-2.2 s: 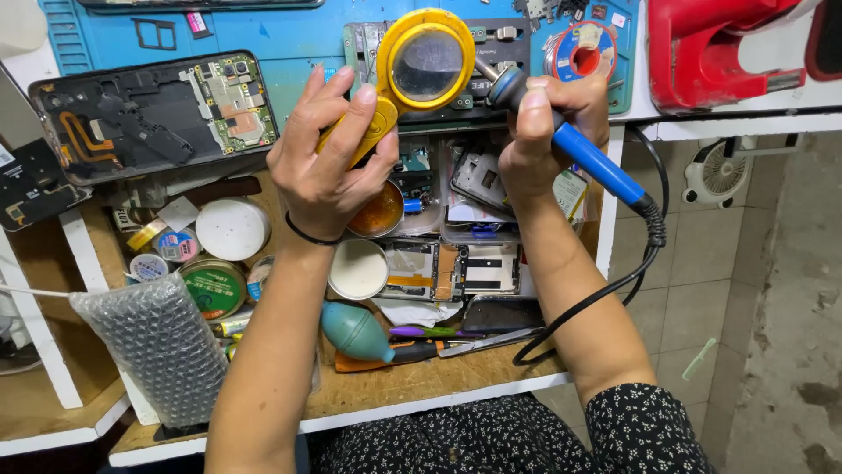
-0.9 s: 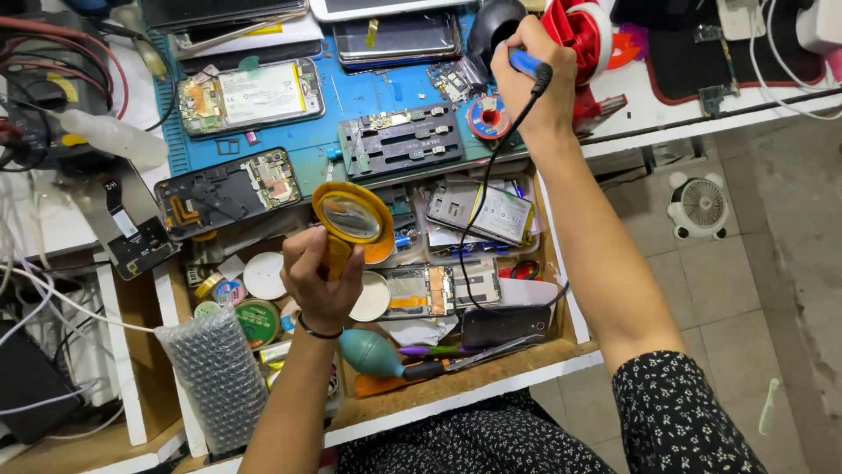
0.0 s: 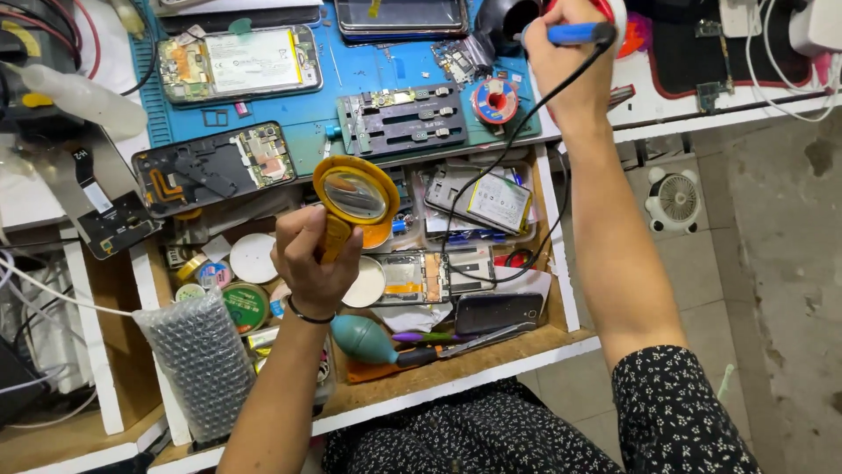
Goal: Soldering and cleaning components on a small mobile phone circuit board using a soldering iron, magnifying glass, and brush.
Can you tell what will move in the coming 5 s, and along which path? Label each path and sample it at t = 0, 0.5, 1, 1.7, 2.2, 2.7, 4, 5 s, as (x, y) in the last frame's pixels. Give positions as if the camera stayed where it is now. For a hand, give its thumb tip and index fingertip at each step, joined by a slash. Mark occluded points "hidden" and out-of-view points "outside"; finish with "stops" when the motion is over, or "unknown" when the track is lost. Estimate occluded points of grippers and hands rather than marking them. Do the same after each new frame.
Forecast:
yellow magnifying glass: (351, 201) (337, 200) (383, 200) (428, 195) (576, 185) (573, 191) (563, 196) (558, 207)
translucent squeeze bottle: (86, 100) (86, 100) (86, 100) (86, 100) (84, 93) (105, 112) (290, 76) (319, 91)
left hand: (355, 232)/(317, 219) (345, 228)/(300, 213) (380, 231)/(352, 213) (413, 247)/(398, 206) (112, 100)/(5, 71) (132, 100)/(88, 80) (291, 93)/(305, 53) (303, 82)/(338, 75)

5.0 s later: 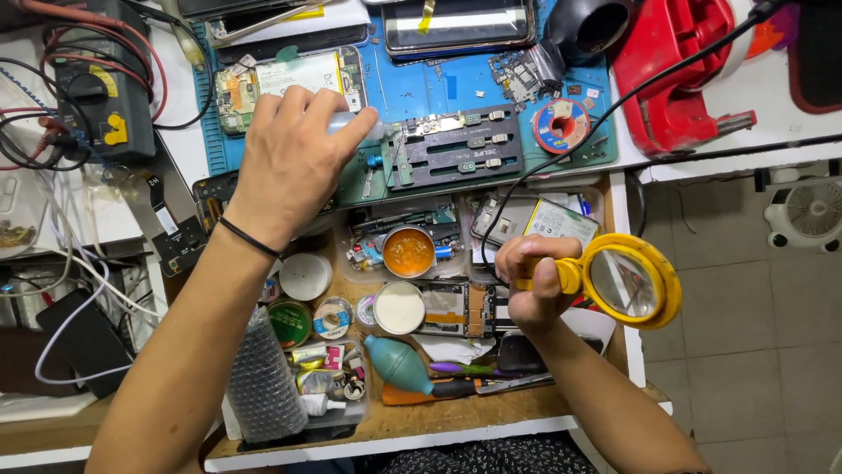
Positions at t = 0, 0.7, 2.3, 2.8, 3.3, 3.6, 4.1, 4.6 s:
yellow magnifying glass: (608, 278) (599, 281) (656, 248) (674, 255) (676, 252) (679, 253) (665, 263) (646, 250)
translucent squeeze bottle: (347, 126) (354, 127) hidden hidden (154, 144) stops
purple and green toothbrush: (463, 369) (463, 369) (463, 369) (471, 383) (481, 401) (428, 404) (369, 381) (423, 145)
left hand: (330, 119)/(365, 112) (332, 117)/(368, 113) (154, 208)/(179, 220) (462, 364)/(457, 369) (459, 403)/(453, 410) (409, 416)/(397, 416) (332, 406)/(328, 398) (402, 175)/(409, 148)
right hand: (546, 266)/(528, 255) (542, 267)/(523, 257) (599, 239)/(575, 226) (609, 243)/(584, 231) (608, 240)/(588, 233) (612, 242)/(589, 235) (596, 252)/(572, 242) (590, 241)/(560, 232)

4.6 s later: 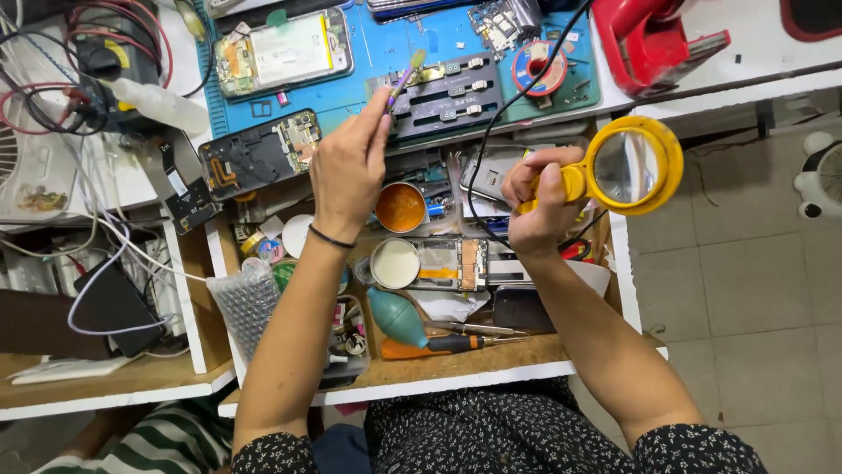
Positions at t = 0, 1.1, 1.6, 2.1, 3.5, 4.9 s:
purple and green toothbrush: (399, 90) (390, 87) (406, 87) (395, 92) (383, 81) (377, 76)
left hand: (379, 117)/(386, 94) (375, 119)/(377, 95) (386, 116)/(392, 95) (379, 119)/(382, 98) (359, 97)/(371, 84) (356, 88)/(359, 78)

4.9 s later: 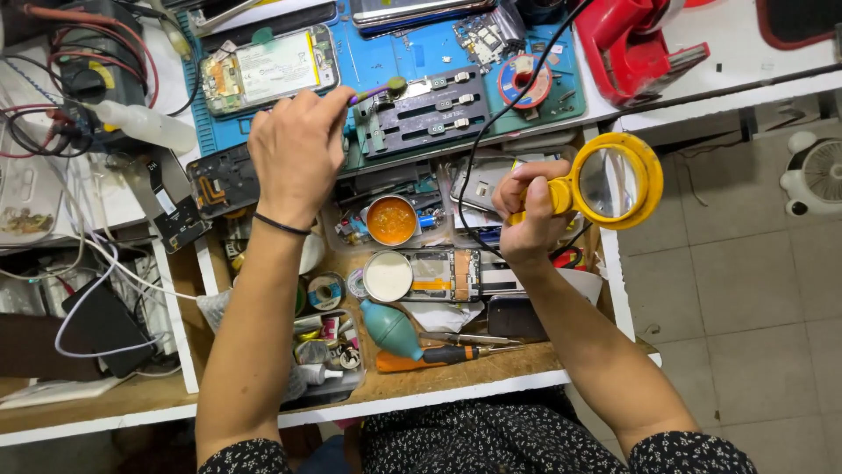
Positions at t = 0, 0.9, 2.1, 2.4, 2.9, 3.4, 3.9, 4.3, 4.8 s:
yellow magnifying glass: (593, 187) (594, 188) (603, 187) (600, 188) (601, 186) (614, 182) (602, 175) (446, 221) (455, 282)
purple and green toothbrush: (363, 96) (356, 85) (353, 94) (365, 102) (354, 85) (330, 90) (436, 363) (356, 397) (356, 397)
left hand: (343, 108)/(346, 97) (341, 95)/(342, 88) (336, 101)/(340, 91) (345, 112)/(352, 100) (334, 93)/(338, 81) (305, 99)/(304, 98) (408, 359)/(430, 343) (437, 301)/(395, 241) (433, 341)/(433, 311)
right hand: (536, 183)/(521, 180) (537, 183)/(521, 181) (539, 184)/(524, 181) (541, 183)/(525, 181) (541, 182)/(526, 179) (549, 181)/(530, 175) (559, 204)/(524, 175) (424, 279)/(395, 268) (537, 304)/(514, 307)

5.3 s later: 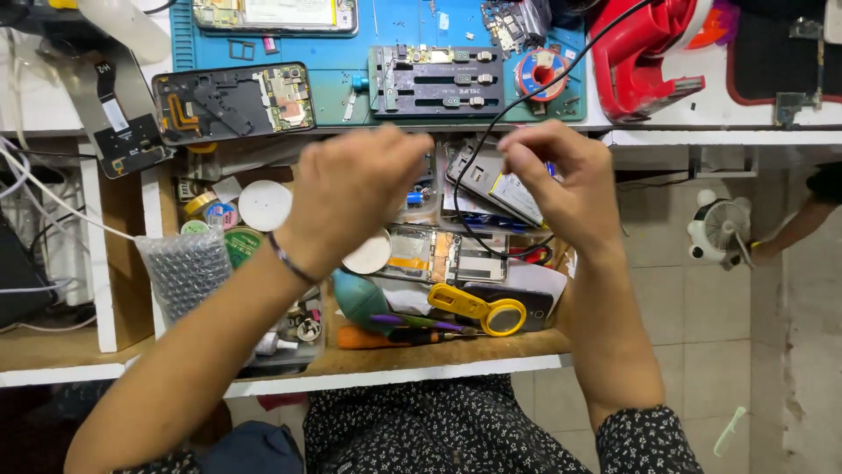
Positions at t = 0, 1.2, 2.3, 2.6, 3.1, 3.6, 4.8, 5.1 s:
small green circuit board: (429, 55) (424, 55) (420, 56) (422, 56) (423, 78) (425, 108) (426, 185) (427, 184)
left hand: (431, 155)/(424, 157) (355, 95)/(337, 72) (364, 87)/(353, 65) (358, 86)/(348, 72) (358, 95)/(347, 74) (395, 116)/(393, 83) (396, 183)/(396, 163) (396, 183)/(396, 162)
right hand: (511, 148)/(502, 151) (442, 65)/(453, 36) (437, 61)/(453, 49) (438, 60)/(457, 49) (447, 45)/(454, 51) (457, 107)/(452, 114) (451, 170)/(442, 183) (445, 179)/(438, 185)

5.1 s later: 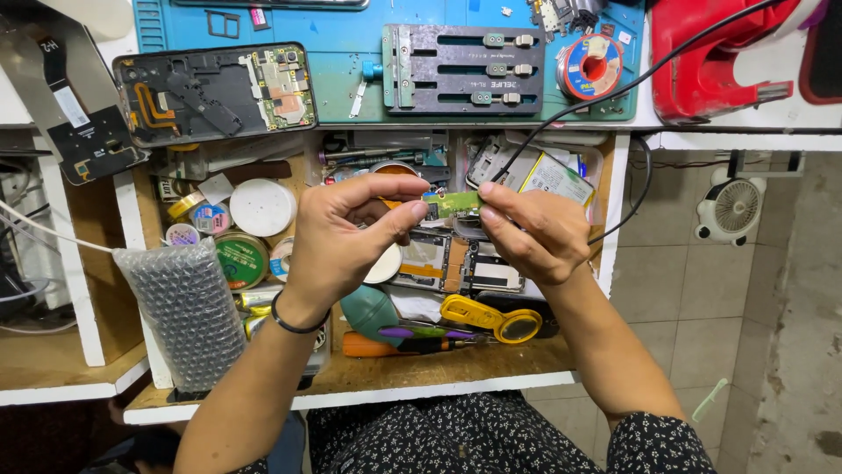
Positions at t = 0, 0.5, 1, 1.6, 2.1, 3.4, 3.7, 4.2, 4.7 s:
blue-handled soldering iron: hidden hidden hidden hidden (753, 184) (574, 221) stops
small green circuit board: (454, 203) (456, 205) (456, 207) (410, 164) (446, 132) (435, 148) stops
left hand: (421, 208)/(421, 182) (423, 211)/(423, 185) (445, 225)/(441, 192) (395, 200)/(378, 163) (431, 166)/(416, 133) (418, 168)/(413, 146) stops
right hand: (482, 209)/(472, 213) (490, 215)/(477, 212) (499, 218)/(477, 216) outside (782, 165)/(750, 153) (554, 204)/(557, 198) stops

